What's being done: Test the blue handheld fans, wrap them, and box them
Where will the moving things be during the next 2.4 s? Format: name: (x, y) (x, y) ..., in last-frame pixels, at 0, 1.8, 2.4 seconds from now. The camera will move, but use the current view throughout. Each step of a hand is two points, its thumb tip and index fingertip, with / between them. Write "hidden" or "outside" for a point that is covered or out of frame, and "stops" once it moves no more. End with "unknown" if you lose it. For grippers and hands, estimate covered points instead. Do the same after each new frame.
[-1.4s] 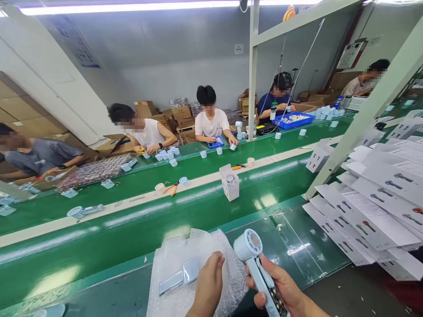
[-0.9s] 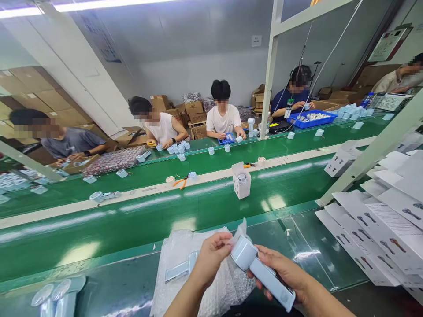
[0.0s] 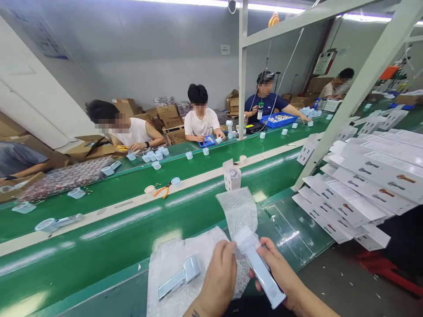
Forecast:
light blue handheld fan: (260, 268) (219, 198) (236, 222)
bubble wrap bag: (239, 216) (220, 193) (249, 216)
white product box: hidden (274, 190) (254, 245)
left hand: (233, 260)/(240, 250) (197, 193)/(198, 193) (223, 223)/(230, 227)
right hand: (255, 244)/(257, 248) (300, 210)/(302, 191) (248, 240)/(247, 224)

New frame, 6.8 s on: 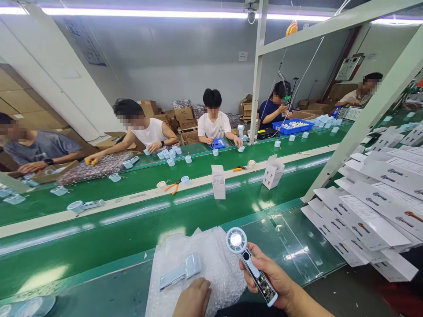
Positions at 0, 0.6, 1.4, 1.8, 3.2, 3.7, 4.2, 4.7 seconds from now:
light blue handheld fan: (251, 265) (268, 253) (259, 275) (265, 274) (259, 247) (244, 240) (229, 232) (236, 236)
bubble wrap bag: (215, 264) (230, 254) (238, 249) (243, 232) (258, 246) (242, 239) (226, 233) (235, 236)
white product box: hidden hidden hidden hidden hidden (357, 220) (268, 215) (243, 247)
left hand: (206, 294)/(210, 290) (249, 278)/(248, 283) (240, 237)/(241, 238) (242, 251)/(251, 244) unknown
right hand: (252, 258)/(242, 248) (269, 244)/(260, 248) (254, 254)/(248, 252) (257, 250)/(253, 253) (267, 247)/(264, 254) (351, 219)/(370, 212) (281, 236)/(289, 219) (244, 259)/(247, 236)

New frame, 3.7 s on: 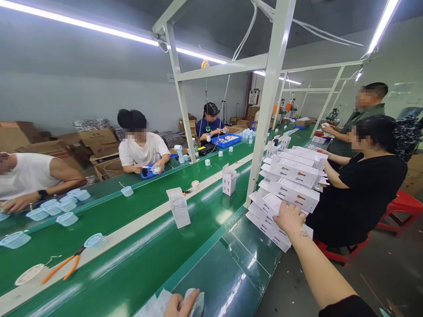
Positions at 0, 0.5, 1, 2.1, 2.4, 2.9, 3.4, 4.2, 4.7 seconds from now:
white product box: (281, 212) (218, 243) (196, 306) (186, 292) (198, 294) (164, 262) (140, 239) stops
right hand: (276, 216)/(284, 204) (230, 267)/(235, 241) outside/(196, 290) (213, 310)/(196, 290) outside/(196, 269) unknown

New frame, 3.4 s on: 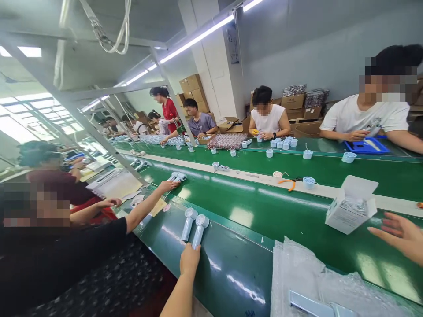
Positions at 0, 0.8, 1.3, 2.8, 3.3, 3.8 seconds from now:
left hand: (200, 244)/(198, 247) outside outside unknown

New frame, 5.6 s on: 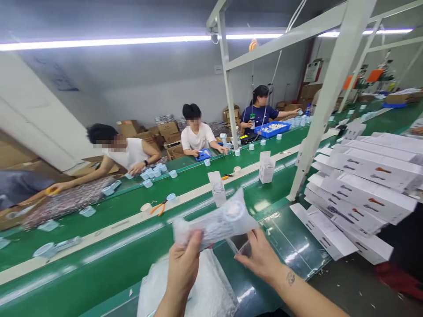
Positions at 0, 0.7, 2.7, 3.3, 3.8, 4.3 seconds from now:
light blue handheld fan: (215, 225) (257, 246) hidden hidden hidden hidden
light blue handheld fan: hidden hidden outside (246, 296) outside outside
bubble wrap bag: (213, 225) (258, 246) hidden hidden hidden hidden
bubble wrap bag: hidden hidden hidden (209, 297) (198, 276) (204, 262)
white product box: (241, 244) hidden (196, 205) stops
left hand: (202, 235)/(203, 237) (246, 269)/(253, 247) outside outside/(210, 315) (203, 296)/(211, 291) (200, 299)/(209, 283)

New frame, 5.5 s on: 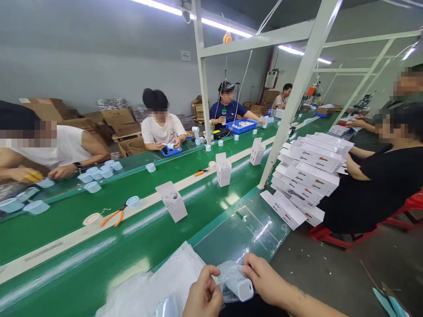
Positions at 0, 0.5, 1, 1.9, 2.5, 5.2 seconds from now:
light blue handheld fan: (235, 282) (222, 257) (209, 233) (242, 233) hidden hidden
light blue handheld fan: hidden hidden hidden hidden outside (222, 302)
bubble wrap bag: (230, 280) (217, 258) (204, 235) (241, 233) hidden hidden
white product box: (283, 210) (286, 205) (247, 210) (234, 249) (234, 243) (138, 222)
right hand: (240, 269)/(248, 272) (261, 203)/(259, 202) (255, 217)/(250, 198) (235, 261)/(235, 237) (233, 261)/(232, 236) (228, 281)/(215, 289)

